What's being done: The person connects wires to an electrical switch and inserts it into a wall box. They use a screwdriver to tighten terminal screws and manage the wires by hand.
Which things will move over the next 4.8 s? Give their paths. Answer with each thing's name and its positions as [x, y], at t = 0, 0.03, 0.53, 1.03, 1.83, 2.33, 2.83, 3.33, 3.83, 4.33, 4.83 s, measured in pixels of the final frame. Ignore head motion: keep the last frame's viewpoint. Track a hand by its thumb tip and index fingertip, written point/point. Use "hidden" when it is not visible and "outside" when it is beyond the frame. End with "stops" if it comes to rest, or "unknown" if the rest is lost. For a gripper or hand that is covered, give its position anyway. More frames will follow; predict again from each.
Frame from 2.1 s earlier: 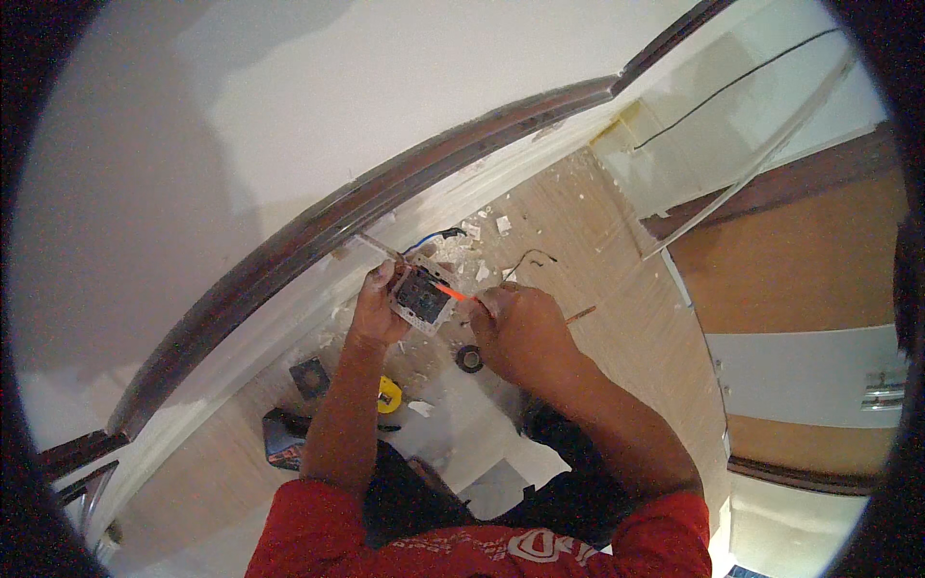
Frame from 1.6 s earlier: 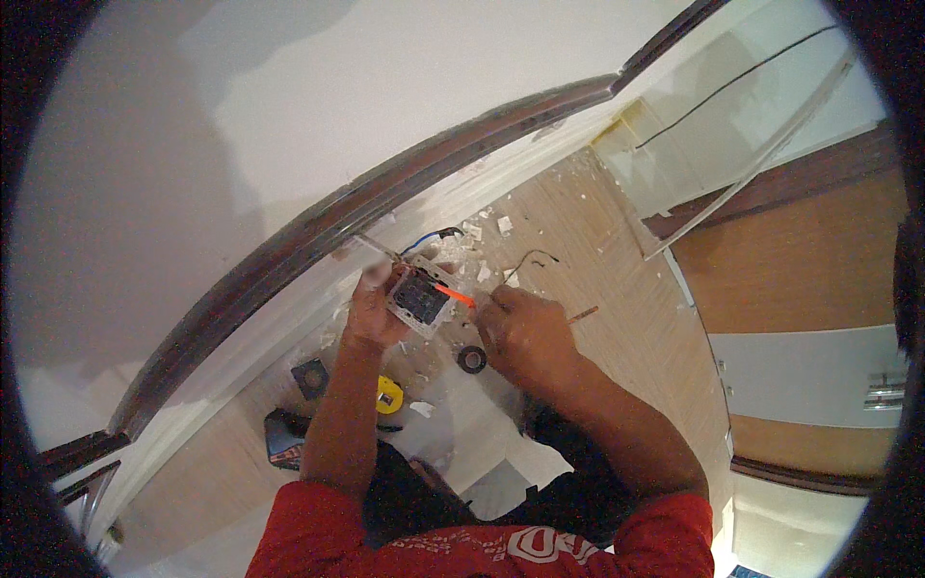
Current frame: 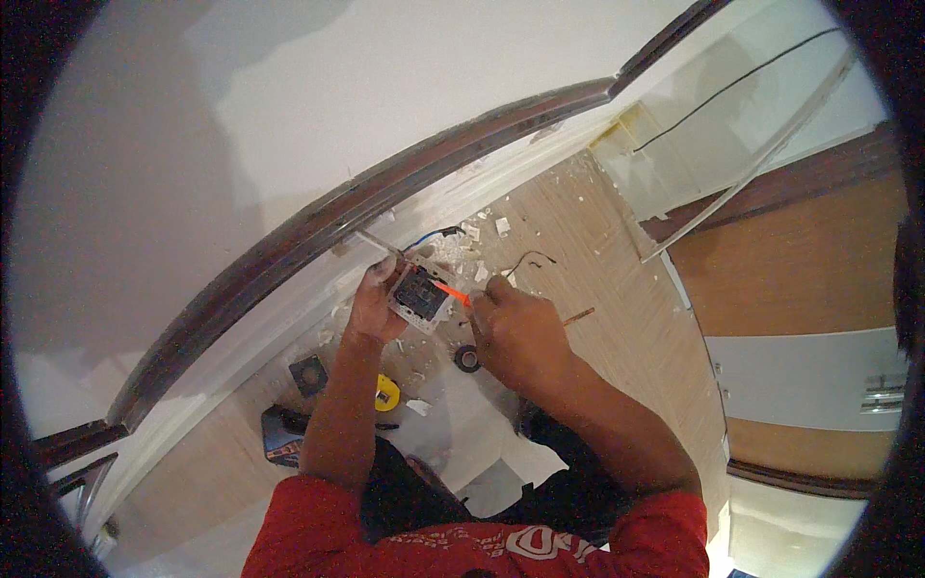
right hand: [476, 325]/[484, 312] [476, 326]/[482, 312] [473, 306]/[480, 314] [468, 331]/[474, 315] [466, 331]/[475, 318] [471, 307]/[478, 318] [461, 327]/[473, 318] [467, 308]/[477, 311] [467, 309]/[474, 308] [470, 310]/[474, 301] [465, 322]/[473, 319]

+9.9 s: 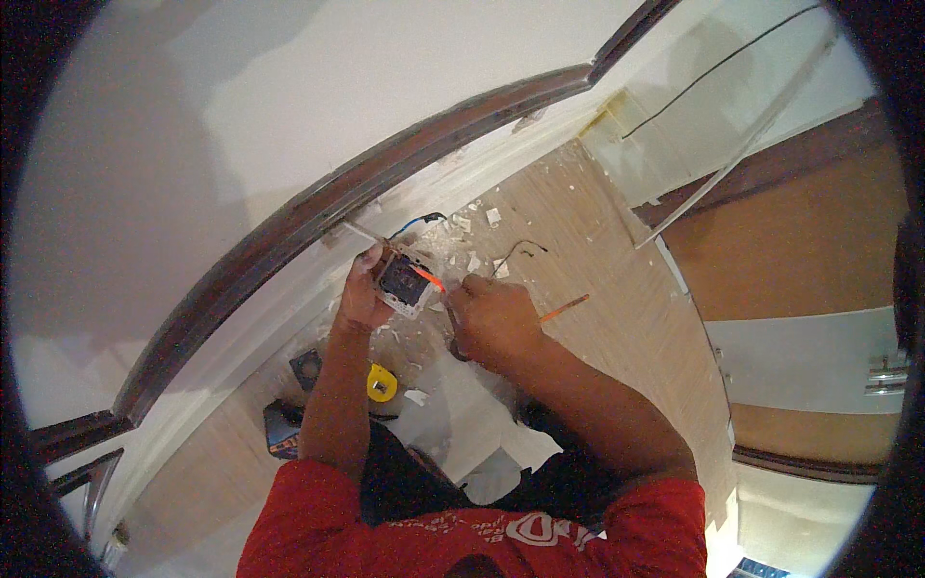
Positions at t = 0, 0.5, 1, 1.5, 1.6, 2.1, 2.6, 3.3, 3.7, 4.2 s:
black and white electrical switch: [405, 282] [402, 282] [402, 282] [403, 283] [404, 283] [400, 283] [400, 283] [344, 306] [343, 314] [346, 319]
orange screwdriver: [438, 283] [441, 284] [448, 285] [446, 285] [446, 286] [441, 285] [473, 289] [503, 298] [502, 299] [512, 300]
left hand: [377, 246]/[411, 241] [379, 244]/[412, 241] [380, 246]/[405, 246] [381, 245]/[403, 248] [381, 244]/[410, 243] [379, 243]/[411, 240] [363, 246]/[410, 241] [290, 300]/[355, 275] [293, 309]/[343, 284] [330, 329]/[323, 294]
right hand: [457, 320]/[458, 304] [449, 305]/[461, 300] [448, 295]/[455, 294] [448, 289]/[464, 306] [450, 288]/[466, 307] [451, 289]/[465, 309] [483, 297]/[495, 297] [507, 301]/[510, 305] [507, 302]/[510, 300] [518, 304]/[517, 293]

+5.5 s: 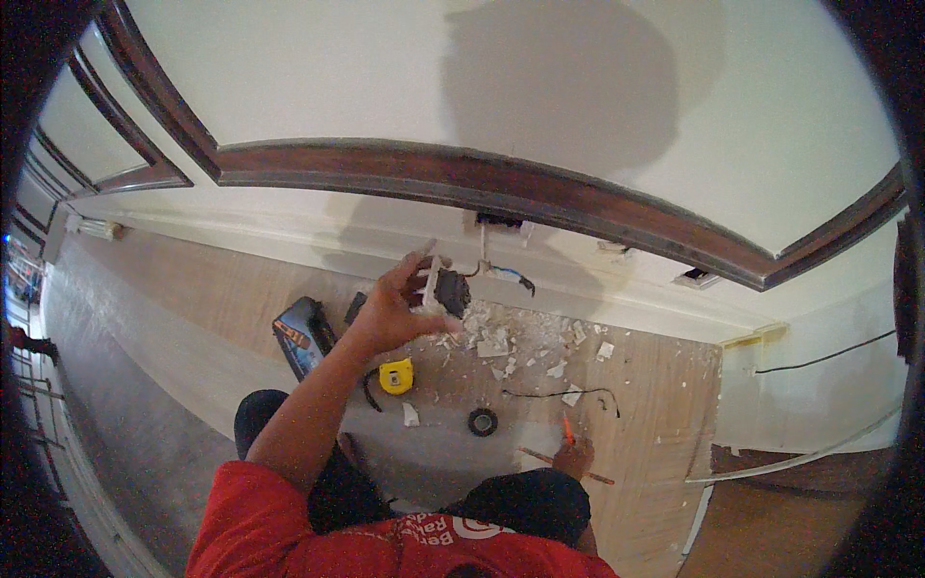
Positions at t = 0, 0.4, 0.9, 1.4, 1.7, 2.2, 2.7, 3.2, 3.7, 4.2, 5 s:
black and white electrical switch: [447, 290] [434, 289] [447, 298] [445, 326] stops
white cable with blue and brown wires: [494, 269] [494, 269] [494, 269] [486, 270] [506, 281] [513, 266] [508, 279] [513, 276] [518, 276] [518, 276] [518, 258]
strip of black electrical tape: [528, 285] [528, 285] [528, 285] [519, 286] [522, 298] [537, 270] [528, 286] [530, 275] [537, 278] [539, 282] [533, 266]
left hand: [450, 321]/[436, 251] [436, 307]/[425, 253] [446, 312]/[431, 250] [482, 268]/[481, 254] [505, 276]/[501, 268] [509, 263]/[494, 260] [504, 286]/[492, 284] [508, 287]/[499, 285] [512, 294]/[504, 282] [502, 283]/[500, 281] [504, 269]/[498, 266]
right hand: [566, 442]/[575, 433] [566, 440]/[573, 435] [575, 429]/[583, 423] [573, 420]/[578, 414] [574, 448]/[580, 443] [585, 439]/[590, 434] [558, 368]/[557, 363] [530, 296]/[524, 293] [535, 286]/[528, 285] [531, 285]/[530, 286] [532, 317]/[537, 300]

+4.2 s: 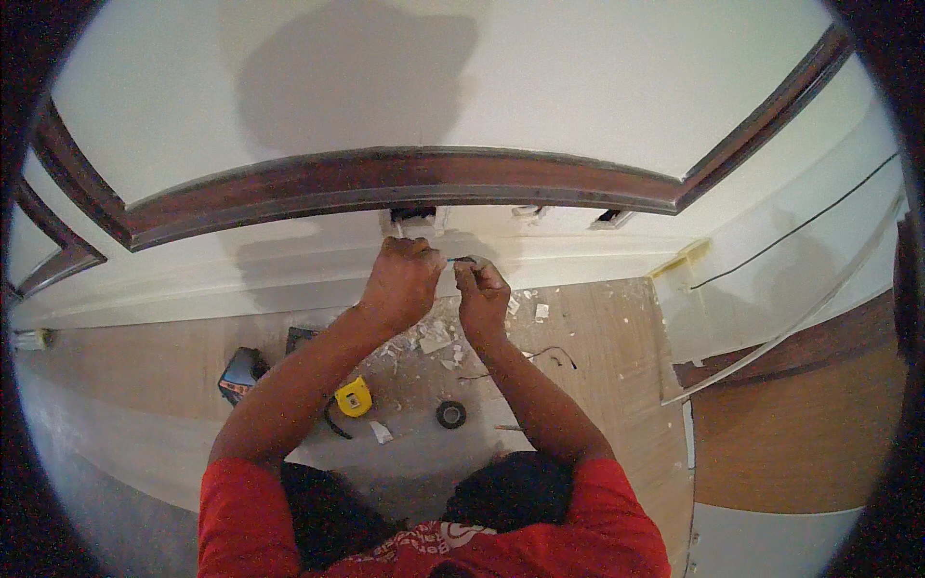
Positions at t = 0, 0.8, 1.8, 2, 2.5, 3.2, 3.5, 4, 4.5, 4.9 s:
white cable with blue and brown wires: [447, 260] [446, 238] [441, 254] [443, 248] [436, 250] [432, 245] [429, 260] [430, 245] [428, 243] [435, 265]
strip of black electrical tape: [467, 260] [461, 243] [455, 259] [458, 254] [451, 264] [451, 262] [453, 255] [448, 264] [435, 260] [460, 259]
left hand: [430, 273]/[427, 272] [430, 258]/[422, 257] [427, 263]/[422, 263] [433, 258]/[428, 258] [424, 261]/[419, 263] [420, 261]/[415, 260] [419, 268]/[413, 269] [420, 262]/[417, 260] [415, 265]/[410, 262] [422, 276]/[418, 273]
right hand: [457, 267]/[456, 269] [469, 296]/[469, 278] [465, 299]/[461, 286] [470, 280]/[467, 272] [455, 313]/[448, 308] [462, 312]/[455, 305] [500, 232]/[497, 234] [455, 305]/[454, 301] [414, 297]/[410, 299] [495, 216]/[489, 220]

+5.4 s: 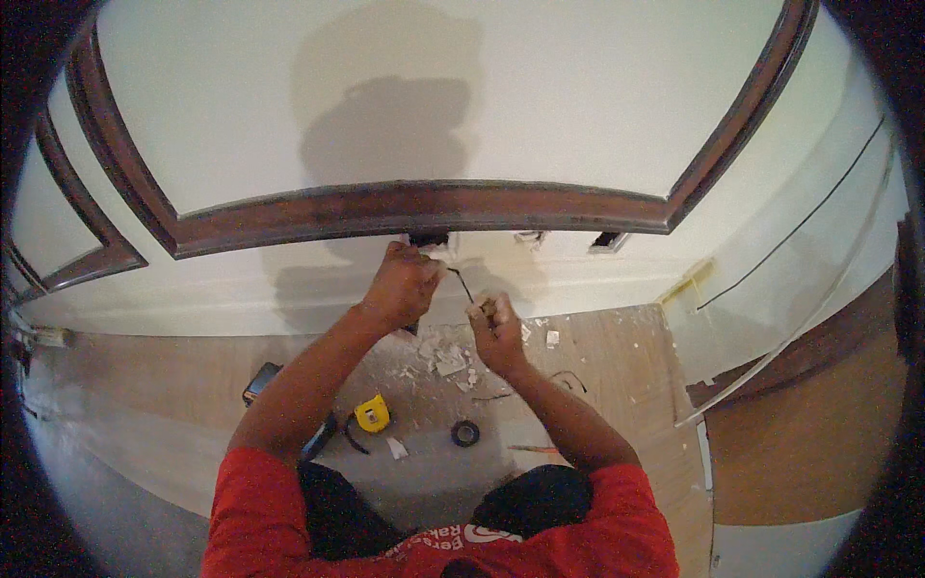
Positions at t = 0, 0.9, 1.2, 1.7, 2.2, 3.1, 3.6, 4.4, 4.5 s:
white cable with blue and brown wires: [445, 269] [445, 279] [449, 287] [452, 285] [458, 290] [456, 285] [459, 279] [452, 286] [453, 290]
left hand: [439, 277]/[431, 279] [431, 285]/[428, 285] [436, 294]/[432, 293] [441, 293]/[441, 287] [447, 299]/[441, 297] [447, 292]/[441, 291] [447, 288]/[446, 288] [438, 289]/[433, 288] [441, 298]/[436, 297]
right hand: [475, 311]/[475, 302] [469, 297]/[460, 298] [484, 280]/[490, 290] [461, 311]/[467, 302] [470, 303]/[475, 309] [491, 273]/[488, 265] [491, 294]/[490, 294] [498, 255]/[499, 260] [490, 260]/[493, 265]

